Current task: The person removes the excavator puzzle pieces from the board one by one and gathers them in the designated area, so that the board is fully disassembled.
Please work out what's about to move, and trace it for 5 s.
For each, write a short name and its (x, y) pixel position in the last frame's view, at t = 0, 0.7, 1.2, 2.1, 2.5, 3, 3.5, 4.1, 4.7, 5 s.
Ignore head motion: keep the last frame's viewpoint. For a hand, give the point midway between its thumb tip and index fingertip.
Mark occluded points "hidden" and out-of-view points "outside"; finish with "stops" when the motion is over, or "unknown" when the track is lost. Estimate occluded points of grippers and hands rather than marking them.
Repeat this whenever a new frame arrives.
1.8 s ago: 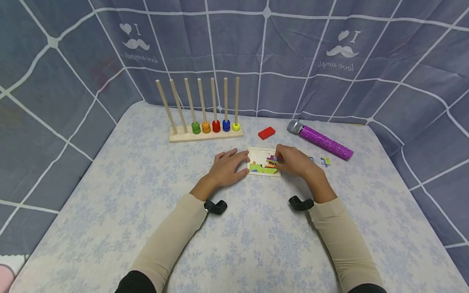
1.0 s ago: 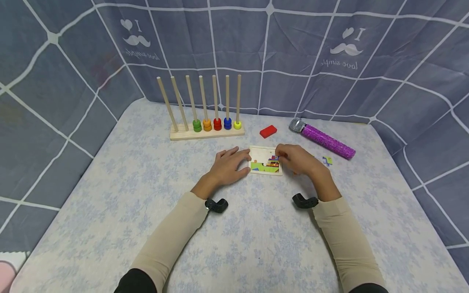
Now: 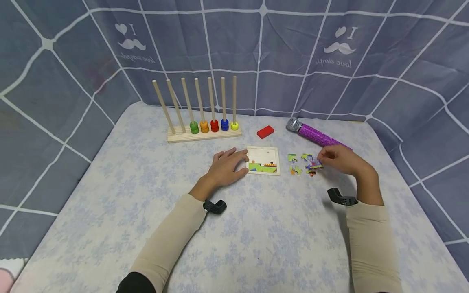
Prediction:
purple and red puzzle piece: (314, 166) (327, 171) stops
right hand: (317, 160) (330, 169) (329, 167) (249, 165) (251, 167) (252, 167) (252, 166) (254, 165) (253, 164) (258, 157)

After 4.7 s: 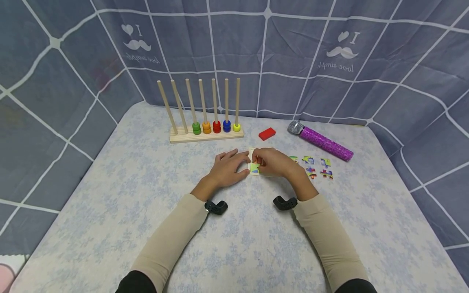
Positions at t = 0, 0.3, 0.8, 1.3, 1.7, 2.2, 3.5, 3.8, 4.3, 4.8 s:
green and blue corner puzzle piece: (254, 168) (258, 161) (290, 173) (297, 185) stops
right hand: (255, 165) (260, 158) (292, 174) (298, 186) (300, 185) (291, 173) (261, 171) (262, 170) stops

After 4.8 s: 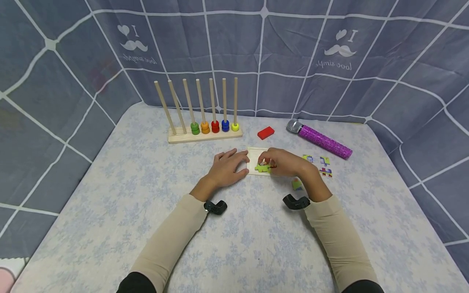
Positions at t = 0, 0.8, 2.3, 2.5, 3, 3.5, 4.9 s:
green and red edge puzzle piece: (262, 168) (265, 166) (313, 184) (313, 184) (311, 186) hidden hidden
right hand: (263, 168) (266, 165) (314, 184) (315, 184) (295, 174) (269, 170) (270, 171)

